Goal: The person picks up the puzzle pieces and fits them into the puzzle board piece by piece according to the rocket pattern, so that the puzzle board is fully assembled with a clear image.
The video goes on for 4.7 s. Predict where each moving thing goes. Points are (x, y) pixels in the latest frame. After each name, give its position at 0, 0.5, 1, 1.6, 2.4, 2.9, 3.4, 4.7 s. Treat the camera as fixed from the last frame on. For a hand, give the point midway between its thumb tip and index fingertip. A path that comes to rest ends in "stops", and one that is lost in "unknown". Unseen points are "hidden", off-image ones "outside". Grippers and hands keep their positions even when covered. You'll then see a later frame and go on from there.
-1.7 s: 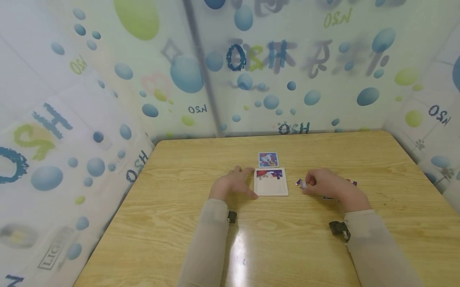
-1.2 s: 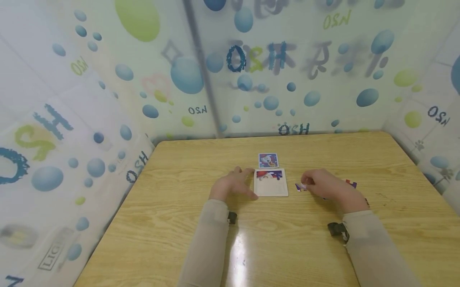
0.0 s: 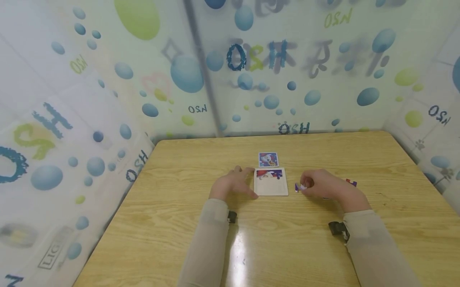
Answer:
white and purple puzzle piece: (300, 187) (300, 190) (299, 190) (298, 191) (299, 194) (298, 191) (298, 174) (262, 180)
right hand: (298, 189) (299, 192) (297, 191) (296, 192) (297, 195) (295, 192) (295, 174) (261, 179)

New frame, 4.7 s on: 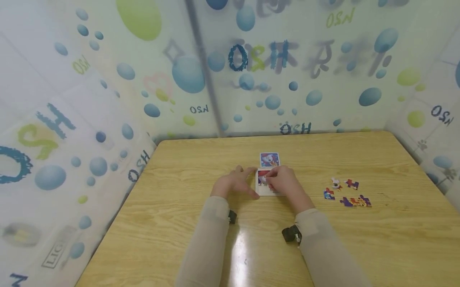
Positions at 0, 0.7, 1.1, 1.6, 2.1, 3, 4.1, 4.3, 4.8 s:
right hand: (262, 179) (262, 180) (260, 180) (258, 180) (258, 179) (263, 174) (329, 183) (329, 185) (329, 187)

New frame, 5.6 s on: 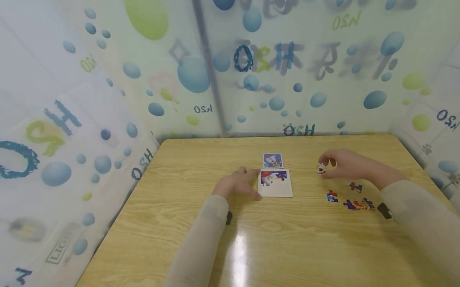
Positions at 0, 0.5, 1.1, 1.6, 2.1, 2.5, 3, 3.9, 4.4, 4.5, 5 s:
white cartoon face puzzle piece: (322, 167) (294, 166) (277, 177) (276, 180) stops
right hand: (315, 170) (288, 169) (273, 179) (270, 183) (270, 184) (270, 185) (271, 186) (270, 184) (270, 184) (270, 184) (292, 164)

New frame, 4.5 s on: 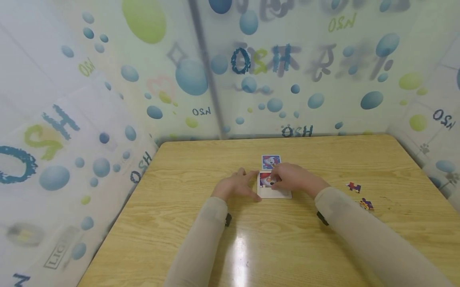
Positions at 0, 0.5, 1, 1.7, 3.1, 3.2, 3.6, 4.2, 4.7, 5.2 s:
red and purple puzzle piece: (354, 187) (354, 187) (354, 187) (354, 187) (353, 187) (353, 187) (353, 186) (335, 175) (301, 170) (286, 178)
right hand: (269, 185) (290, 165) (338, 170) (356, 186) (354, 190) (353, 191) (353, 190) (336, 179) (301, 174) (287, 181)

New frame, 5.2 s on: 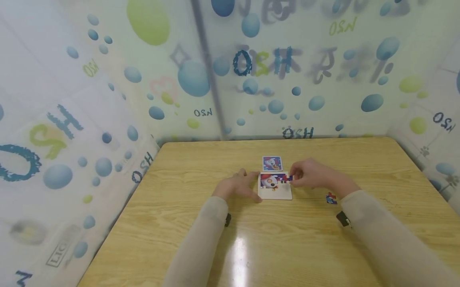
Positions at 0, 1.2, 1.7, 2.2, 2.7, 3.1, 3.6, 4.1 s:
right hand: (288, 182) (281, 185) (279, 185) (276, 186) (282, 178) (310, 173) (325, 191) (328, 197)

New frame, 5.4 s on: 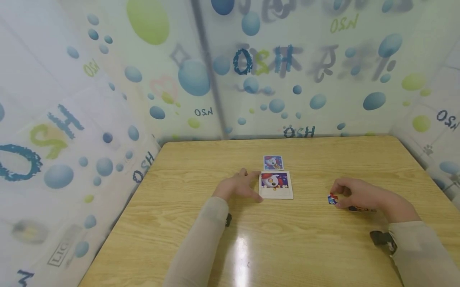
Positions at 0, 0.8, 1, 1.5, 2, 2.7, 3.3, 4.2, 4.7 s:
blue and red puzzle piece: (333, 199) (332, 199) (331, 199) (328, 198) (308, 196) (275, 191) stops
right hand: (330, 199) (328, 198) (328, 198) (325, 198) (306, 196) (276, 188) (271, 190) stops

